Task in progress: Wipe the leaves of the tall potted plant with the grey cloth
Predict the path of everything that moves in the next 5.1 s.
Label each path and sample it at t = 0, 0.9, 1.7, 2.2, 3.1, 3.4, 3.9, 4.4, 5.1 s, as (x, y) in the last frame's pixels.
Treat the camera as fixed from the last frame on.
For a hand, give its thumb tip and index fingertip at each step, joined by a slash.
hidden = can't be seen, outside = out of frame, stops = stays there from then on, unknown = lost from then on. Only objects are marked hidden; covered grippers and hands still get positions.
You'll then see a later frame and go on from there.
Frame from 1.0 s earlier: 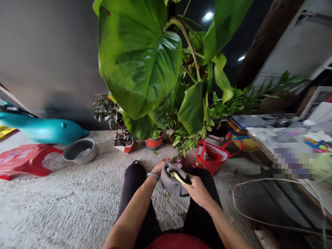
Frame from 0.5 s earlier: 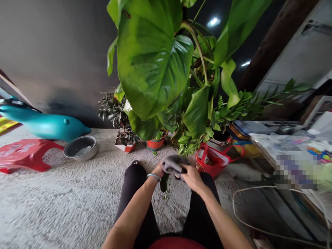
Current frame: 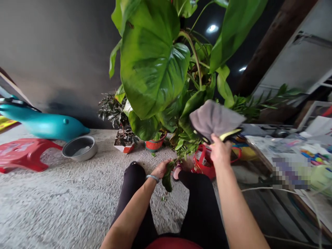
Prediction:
grey cloth with yellow side: (177, 158) (192, 136) (194, 111) (231, 111) (172, 161) (214, 117) (240, 117) (229, 139) (224, 155)
left hand: (171, 158)/(175, 161) (138, 143)/(140, 137) (149, 138)/(151, 138) (145, 142)/(149, 143) (146, 143)/(148, 138) (152, 145)/(155, 142) (154, 145)/(156, 141) (151, 145)/(153, 141) (151, 145)/(153, 142)

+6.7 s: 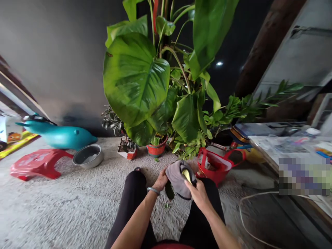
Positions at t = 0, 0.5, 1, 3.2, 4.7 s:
grey cloth with yellow side: (180, 178) (190, 170) (211, 151) (204, 144) (133, 134)
left hand: (175, 173)/(173, 166) (180, 177)/(179, 170) (182, 176)/(181, 170) (180, 145)/(177, 144) (135, 144)/(130, 133)
right hand: (188, 176)/(189, 179) (198, 170)/(196, 171) (216, 157)/(214, 157) (214, 141)/(210, 142) (148, 135)/(148, 138)

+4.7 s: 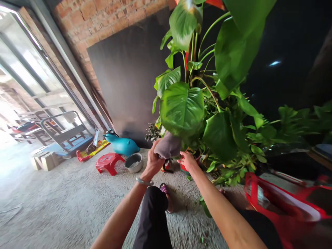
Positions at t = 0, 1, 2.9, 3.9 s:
grey cloth with yellow side: (168, 146) (182, 132) hidden (223, 155)
left hand: (169, 155)/(166, 145) (176, 147)/(175, 132) unknown
right hand: (180, 148)/(180, 151) (186, 157)/(189, 158) unknown

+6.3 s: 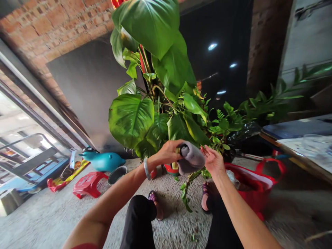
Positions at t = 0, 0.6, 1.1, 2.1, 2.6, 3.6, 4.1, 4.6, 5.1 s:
grey cloth with yellow side: (190, 157) (186, 172) (166, 172) (155, 176) (151, 178) (167, 155) (175, 144) (166, 152) (176, 177)
left hand: (182, 154)/(189, 146) (177, 167)/(185, 160) (156, 165)/(162, 157) unknown
right hand: (208, 148)/(207, 146) (210, 154)/(209, 152) (187, 163)/(187, 162) (155, 158)/(159, 160) (162, 161)/(164, 162) unknown

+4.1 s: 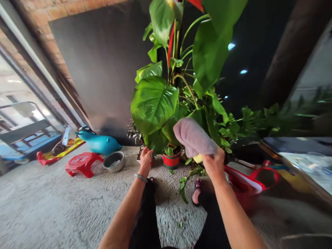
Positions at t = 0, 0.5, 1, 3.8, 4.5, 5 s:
grey cloth with yellow side: (194, 139) (184, 146) (189, 171) (196, 197) (213, 176) (204, 173)
left hand: (153, 150)/(149, 149) (160, 152)/(158, 154) (161, 153)/(158, 155) unknown
right hand: (196, 150)/(196, 146) (192, 157)/(186, 146) (198, 174)/(192, 165) (201, 196)/(203, 198) (221, 183)/(222, 179) (213, 175)/(209, 170)

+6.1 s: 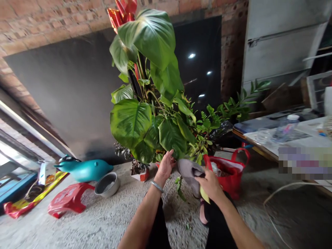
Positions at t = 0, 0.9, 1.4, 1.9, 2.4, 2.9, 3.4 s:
grey cloth with yellow side: (191, 175) (180, 130) (186, 137) (188, 146) (177, 172) (181, 176) (176, 178)
left hand: (169, 150)/(175, 150) (161, 153)/(160, 146) (167, 157)/(164, 147) (144, 162)/(142, 162) (150, 162)/(148, 164) (150, 163)/(149, 167) (159, 161)/(158, 164)
right hand: (197, 174)/(193, 169) (184, 143)/(183, 133) (186, 147)/(187, 140) (188, 152)/(191, 146) (181, 168)/(179, 161) (187, 173)/(184, 164) (186, 179)/(180, 171)

